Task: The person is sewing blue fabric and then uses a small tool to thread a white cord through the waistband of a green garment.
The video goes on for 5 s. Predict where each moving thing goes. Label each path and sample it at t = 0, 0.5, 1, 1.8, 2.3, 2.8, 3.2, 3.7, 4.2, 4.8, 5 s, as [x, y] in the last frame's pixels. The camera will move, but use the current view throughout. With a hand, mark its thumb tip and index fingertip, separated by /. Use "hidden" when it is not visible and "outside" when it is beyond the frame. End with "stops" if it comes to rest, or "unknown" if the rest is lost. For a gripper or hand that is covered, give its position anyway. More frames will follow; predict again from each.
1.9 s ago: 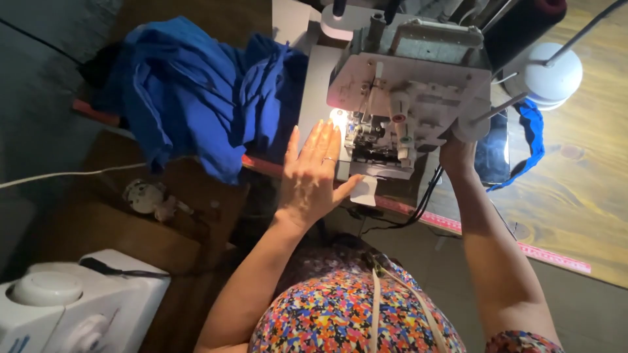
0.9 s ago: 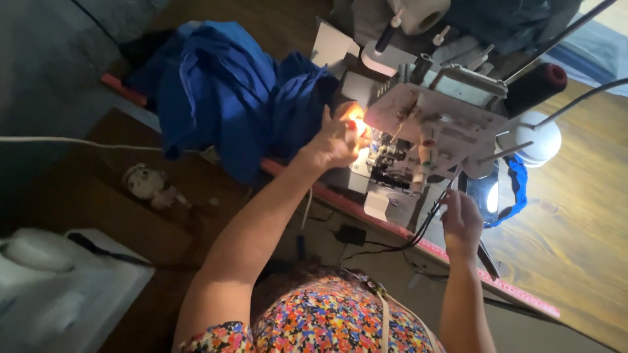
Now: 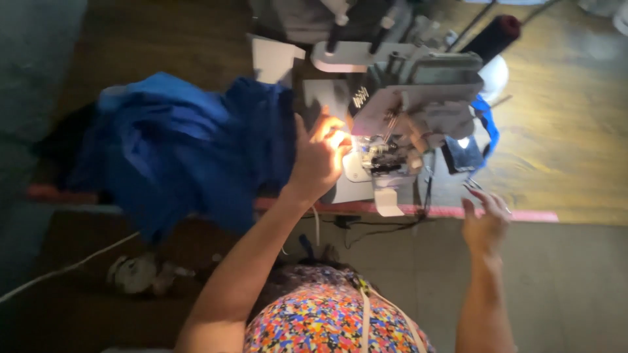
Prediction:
metal tweezers: [480, 194] [482, 192] [374, 183] [363, 157] [364, 158] [361, 168] [360, 158] [353, 166] [354, 159] [357, 157] [351, 157]
left hand: [355, 147]/[349, 144] [353, 170]/[345, 142] [332, 167]/[331, 154] [332, 153]/[329, 139] [338, 146]/[336, 135] [339, 145]/[337, 137] [344, 141]/[343, 138] [339, 135]/[340, 132] stops
right hand: [467, 195]/[475, 187] [475, 194]/[477, 195] [374, 189]/[375, 182] [364, 166]/[364, 160] [363, 168]/[364, 166] [354, 174]/[360, 169] [355, 165]/[361, 160] [347, 169]/[354, 163] [354, 164]/[360, 157] [355, 162]/[362, 157] [348, 164]/[353, 159]

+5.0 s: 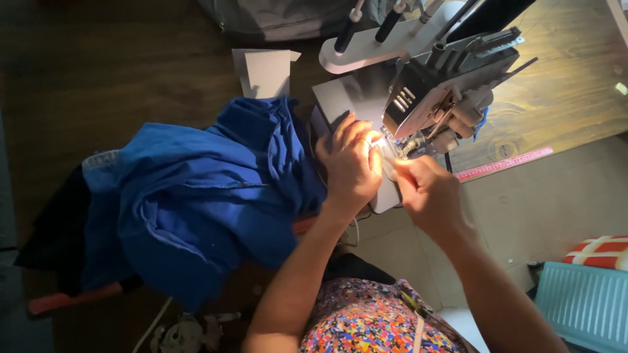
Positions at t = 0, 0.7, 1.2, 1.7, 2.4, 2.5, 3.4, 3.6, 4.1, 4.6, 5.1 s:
metal tweezers: [394, 163] [491, 151] [505, 119] [505, 119] [505, 119] [505, 119] [505, 119] [505, 119] [505, 119] [505, 119] hidden
left hand: [375, 147]/[377, 139] [403, 193]/[391, 169] [425, 198]/[402, 167] [423, 193]/[398, 168] [418, 196]/[395, 172] [422, 196]/[400, 171] [430, 194]/[401, 168] [425, 195]/[404, 168] [570, 218]/[573, 196] [553, 271]/[563, 251] [496, 301]/[501, 287]
right hand: [396, 173]/[400, 166] [500, 153]/[496, 156] [483, 121]/[474, 117] [455, 112]/[444, 112] [460, 105]/[437, 118] [460, 104]/[436, 115] [475, 128]/[436, 126] [500, 157]/[466, 151] [509, 273]/[494, 274] outside outside

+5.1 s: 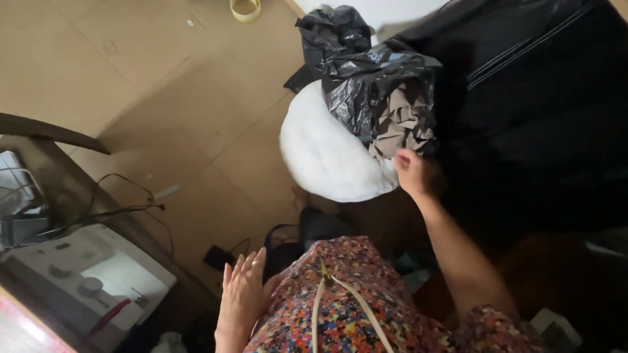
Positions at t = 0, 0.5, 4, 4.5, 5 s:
beige cloth: [402, 123] [404, 118] outside hidden hidden
left hand: [283, 276]/[261, 250] [281, 259]/[262, 248] outside unknown
right hand: [395, 160]/[398, 153] [393, 126]/[423, 91] [152, 265]/[159, 268] [287, 143]/[292, 146] [412, 165]/[435, 155]

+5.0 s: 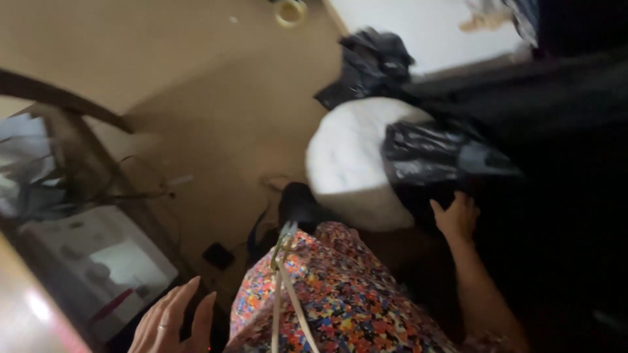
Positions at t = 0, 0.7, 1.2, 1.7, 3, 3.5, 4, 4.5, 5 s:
black plastic bag with blue print: [444, 162] [506, 147] [202, 179] outside hidden hidden hidden hidden hidden
left hand: [208, 289]/[194, 282] [224, 277]/[212, 261] [188, 248]/[97, 188] unknown
right hand: [433, 203]/[456, 197] [590, 124]/[587, 139] unknown

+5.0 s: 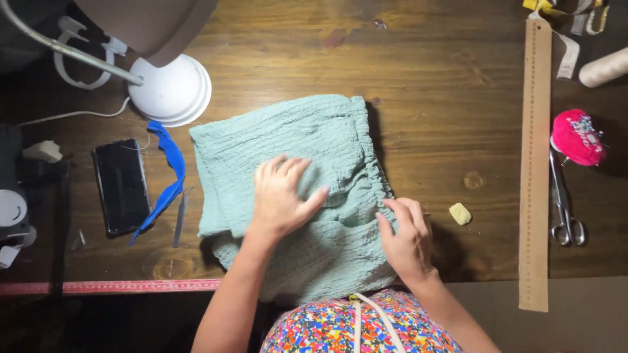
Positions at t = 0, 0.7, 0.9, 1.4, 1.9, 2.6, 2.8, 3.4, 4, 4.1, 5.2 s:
mint green garment: [294, 196] [289, 204] [289, 201] [292, 203] [292, 196] [291, 188] [291, 188] [288, 182] stops
yellow thread snips on a white cord: [354, 297] [354, 297] [354, 297] [444, 311] [378, 206] [377, 208] [395, 203] [370, 201] [369, 194] [371, 194] [372, 227]
left hand: [331, 191]/[314, 159] [340, 166]/[323, 180] [339, 177]/[330, 167] [347, 190]/[334, 181] [351, 189]/[345, 179] [354, 193]/[350, 182] [354, 193]/[347, 179] [350, 192]/[347, 184] [344, 193]/[349, 194] [343, 193]/[348, 195] [349, 193]/[350, 199]
right hand: [378, 216]/[385, 198] [363, 241]/[358, 235] [365, 299]/[357, 289] [437, 336]/[439, 292] [370, 203]/[366, 213] [364, 211]/[362, 223] [374, 204]/[374, 202] [355, 198]/[357, 194] [353, 194]/[359, 198] [355, 191]/[357, 198] [380, 204]/[359, 226]

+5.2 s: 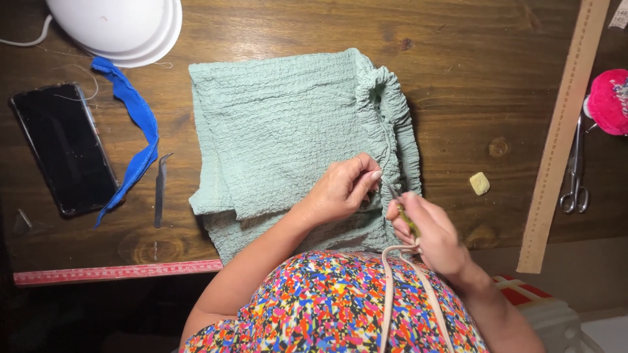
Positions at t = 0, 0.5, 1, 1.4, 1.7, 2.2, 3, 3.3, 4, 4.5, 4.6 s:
yellow thread snips on a white cord: [404, 214] [407, 201] [407, 199] [403, 196] [404, 199] [409, 201] [411, 200] [407, 201] stops
right hand: [417, 189]/[387, 211] [409, 184]/[397, 212] [404, 178]/[396, 207] [399, 177]/[395, 202] [399, 179]/[397, 205] [403, 180]/[399, 207] stops

